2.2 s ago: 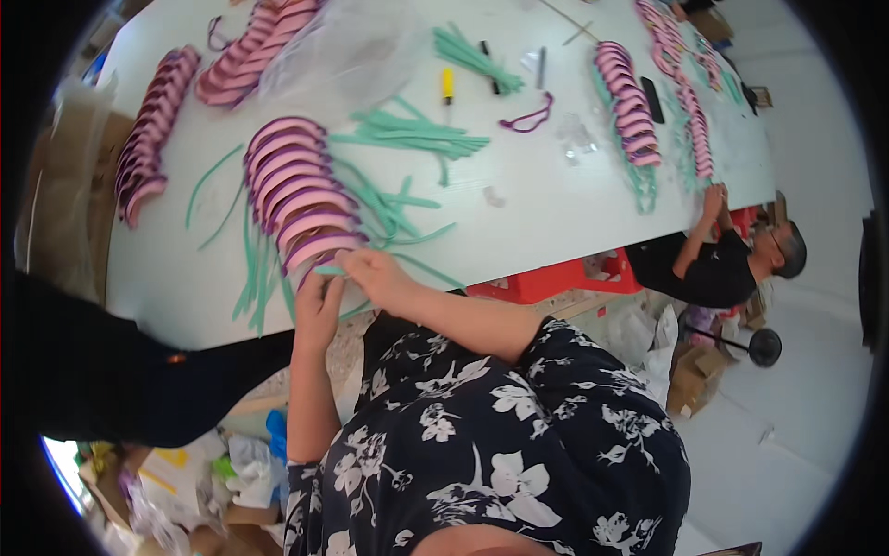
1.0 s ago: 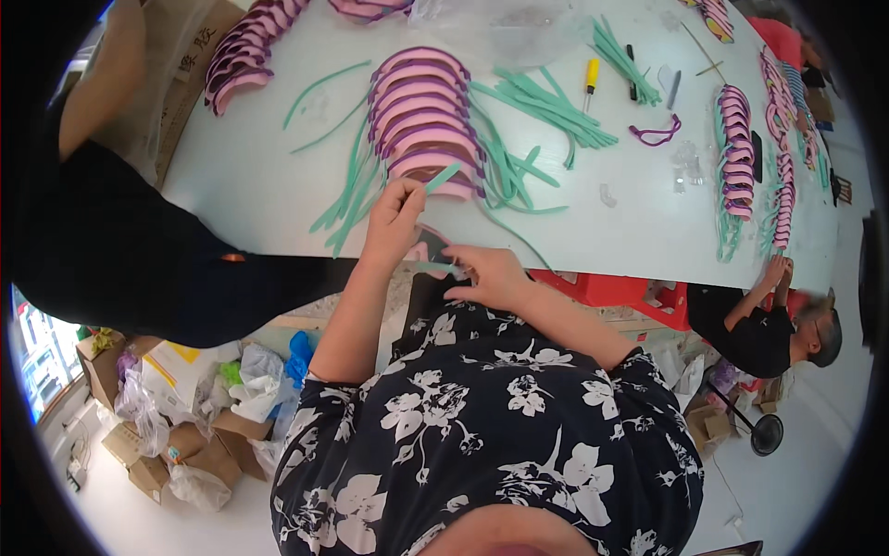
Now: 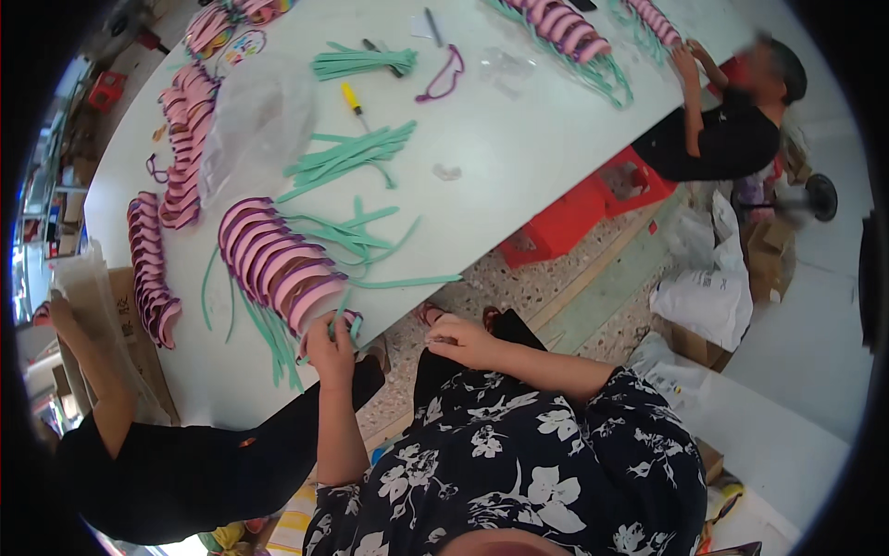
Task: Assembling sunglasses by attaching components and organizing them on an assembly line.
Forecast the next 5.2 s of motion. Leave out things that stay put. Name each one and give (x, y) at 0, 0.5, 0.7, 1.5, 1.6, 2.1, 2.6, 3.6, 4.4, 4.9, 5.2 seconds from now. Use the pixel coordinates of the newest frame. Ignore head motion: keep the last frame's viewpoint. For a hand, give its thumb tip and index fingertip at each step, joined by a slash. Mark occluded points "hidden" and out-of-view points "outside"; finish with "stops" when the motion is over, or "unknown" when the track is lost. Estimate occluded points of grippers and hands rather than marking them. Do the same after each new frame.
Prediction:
pink goggles with green strap: (338, 325) (288, 333) (282, 333) (298, 325) (298, 325) (315, 328) (339, 313) (321, 321) (321, 317) (329, 318) (321, 320)
left hand: (339, 320)/(335, 318) (288, 316)/(270, 316) (282, 316)/(260, 315) (298, 316)/(281, 315) (297, 316)/(283, 315) (313, 317)/(307, 316) (340, 304)/(332, 304) (304, 330)/(307, 330) (306, 321)/(307, 321) (314, 327)/(317, 328) (305, 328)/(309, 329)
right hand: (433, 347)/(430, 339) (493, 361)/(490, 365) (490, 368)/(486, 368) (478, 231)/(481, 224) (486, 192)/(491, 187) (476, 371)/(476, 370) (372, 312)/(350, 284) (281, 165)/(265, 155) (284, 147)/(279, 142) (288, 139)/(292, 130) (289, 133)/(289, 130)

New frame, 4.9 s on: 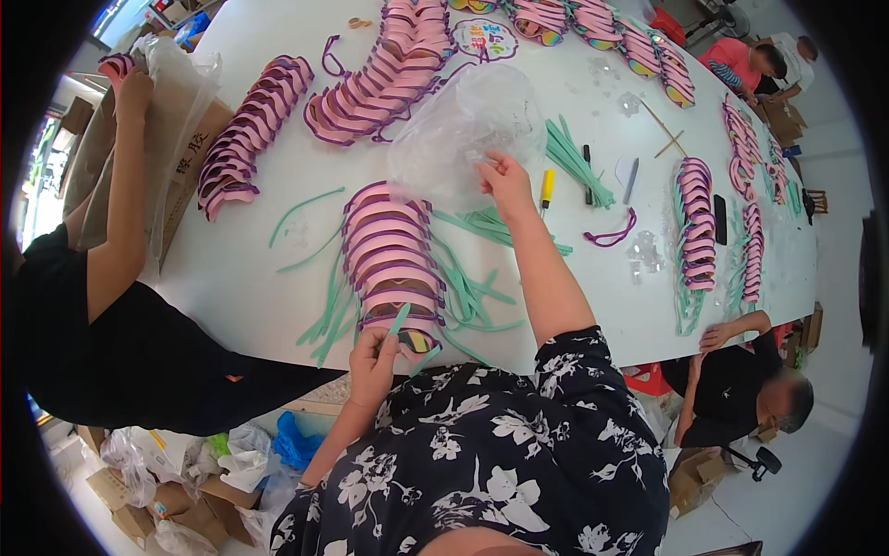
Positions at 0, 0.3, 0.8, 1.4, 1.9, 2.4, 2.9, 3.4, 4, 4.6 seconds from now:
pink goggles with green strap: (408, 342) (405, 342) (400, 348) (403, 348) (401, 346) (400, 350) (401, 346) (393, 351) (400, 360) (382, 362)
small clear plastic clip: (482, 160) (487, 167) (507, 185) (571, 242) hidden hidden hidden hidden hidden hidden
clear plastic strap buckle: hidden hidden hidden hidden (644, 263) (630, 282) (424, 401) (397, 367) (394, 342) (387, 351)
left hand: (391, 339)/(391, 340) (386, 337)/(388, 339) (379, 330)/(379, 338) (386, 337)/(386, 340) (385, 328)/(385, 335) (384, 335)/(383, 339) (371, 358)/(374, 350) (364, 371)/(362, 361) (375, 352)/(377, 353) (378, 355)/(383, 349)
right hand: (479, 167)/(482, 158) (495, 175)/(491, 166) (507, 191)/(504, 185) (574, 251)/(578, 245) (649, 268)/(655, 260) (624, 275)/(626, 275) (425, 423)/(419, 409) (398, 380)/(394, 377) (390, 339)/(380, 335) (395, 334)/(387, 342)

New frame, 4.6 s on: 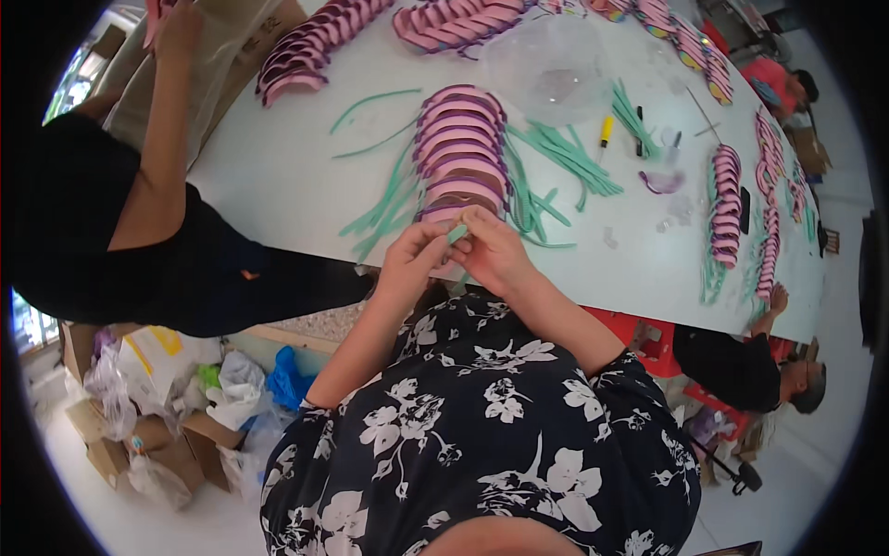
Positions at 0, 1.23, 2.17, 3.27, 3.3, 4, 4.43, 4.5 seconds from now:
clear plastic strap buckle: (460, 231) (451, 241) stops
left hand: (445, 238)/(450, 234) (444, 247)/(445, 247) (434, 248)/(445, 243) (435, 244)/(441, 250) (437, 244)/(442, 249) (439, 253)/(441, 234) stops
right hand: (472, 213)/(462, 220) (459, 234)/(460, 235) (462, 225)/(465, 226) (458, 239)/(454, 233) (457, 242)/(453, 234) (457, 240)/(459, 242) stops

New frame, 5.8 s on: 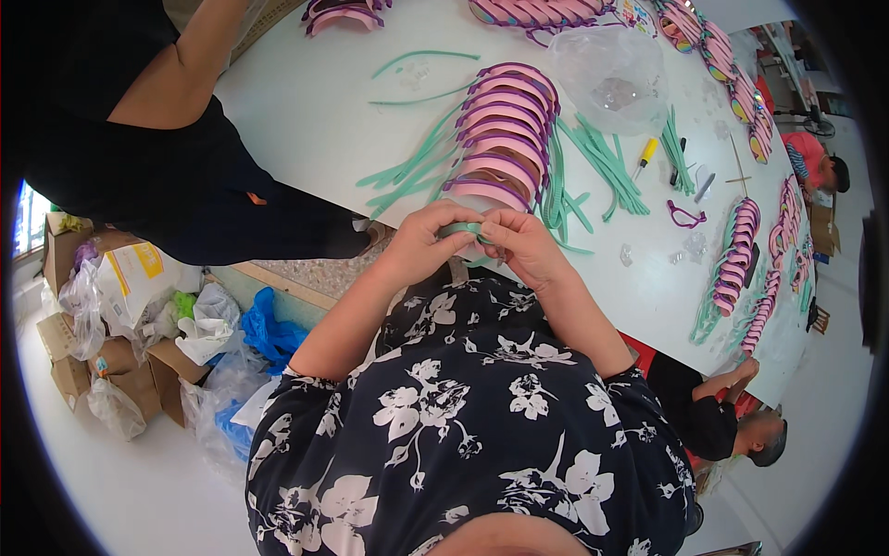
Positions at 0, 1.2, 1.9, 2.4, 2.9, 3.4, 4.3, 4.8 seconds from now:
clear plastic strap buckle: (478, 229) (481, 228) (482, 223) (483, 224) (479, 222) (472, 220) (472, 207) (473, 199)
left hand: (468, 238)/(477, 223) (473, 236)/(469, 225) (476, 232)/(475, 227) (478, 227)/(474, 228) (478, 221)/(473, 224) (467, 215)/(464, 216) (492, 256)/(500, 212) (456, 211)/(459, 201)
right hand: (486, 226)/(483, 231) (494, 232)/(499, 230) (493, 233)/(498, 230) (495, 236)/(498, 230) (481, 236)/(484, 216) (485, 237)/(491, 217) (480, 258)/(481, 233) (485, 277)/(469, 267)

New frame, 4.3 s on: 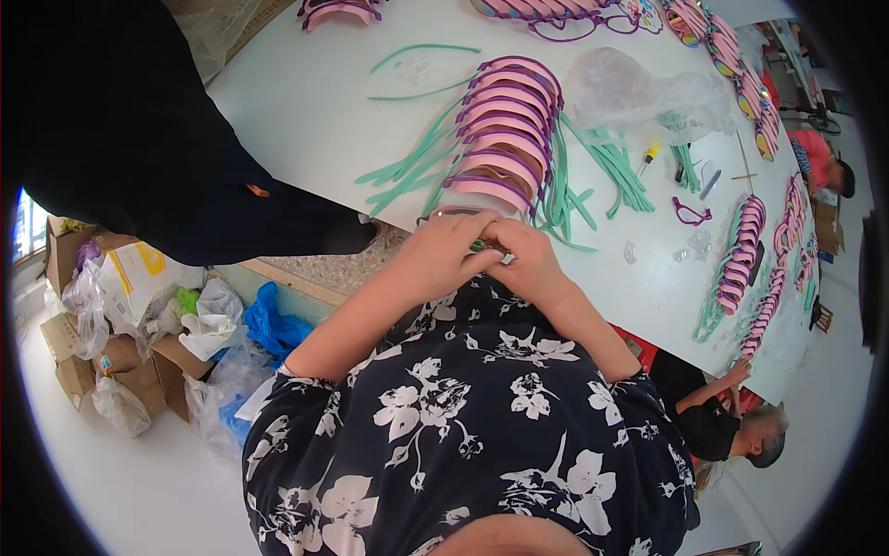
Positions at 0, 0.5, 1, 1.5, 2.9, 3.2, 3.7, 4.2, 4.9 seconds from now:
pink goggles with green strap: (469, 234) (475, 230) (471, 230) (487, 216) (490, 222) (487, 223) (489, 227) (492, 221) (507, 220)
clear plastic strap buckle: (473, 206) (473, 198) (439, 188) (495, 220) (509, 222) (517, 226) (521, 227) (522, 225) (515, 228)
left hand: (493, 256)/(501, 211) (456, 211)/(459, 201) (431, 200)/(443, 194) (485, 220)/(494, 213) (501, 226)/(505, 218) (508, 238)/(511, 223) (516, 230)/(522, 221) (517, 226)/(524, 216) (510, 232)/(520, 221)
right hand: (481, 257)/(481, 232) (486, 276)/(470, 266) (528, 250)/(528, 232) (559, 231)/(547, 213) (528, 217)/(533, 214) (517, 235)/(528, 242) (559, 219)/(539, 228) (564, 218)/(541, 216) (571, 227)/(571, 227)

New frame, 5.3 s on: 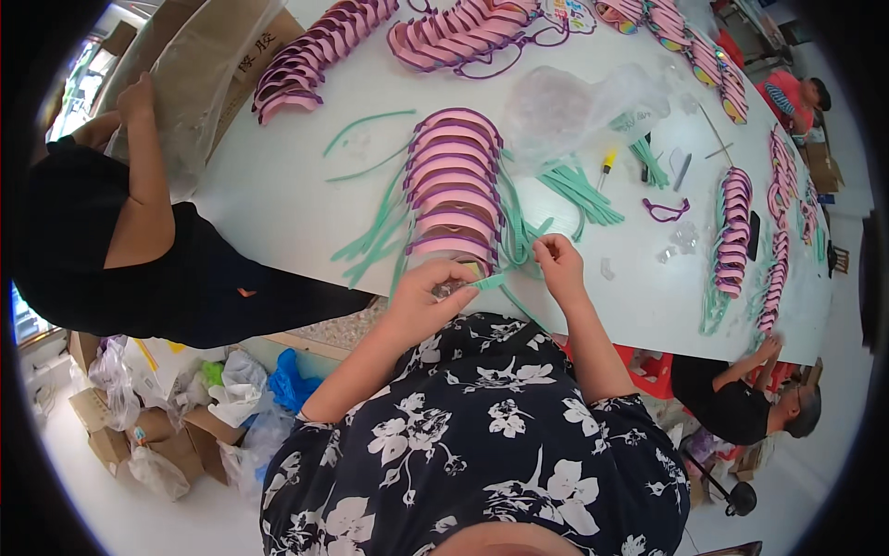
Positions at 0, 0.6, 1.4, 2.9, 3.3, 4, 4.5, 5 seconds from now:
clear plastic strap buckle: (475, 286) (471, 280) (472, 273) (473, 269) (465, 256) (471, 267) (459, 272) (453, 274)
small clear plastic clip: hidden hidden hidden (566, 140) (521, 207) (490, 251) (483, 252) (481, 258)
left hand: (469, 292)/(471, 280) (467, 287)/(468, 278) (471, 278)/(473, 268) (469, 275)/(472, 265) (463, 261)/(466, 251) (467, 271)/(470, 260) (477, 272)/(474, 249) (469, 266)/(472, 251)
right hand: (537, 245)/(538, 244) (525, 118)/(527, 105) (574, 128)/(578, 121) (576, 147)/(575, 147) (534, 214)/(530, 195) (498, 256)/(489, 244) (488, 262)/(482, 257) (492, 254)/(488, 258)

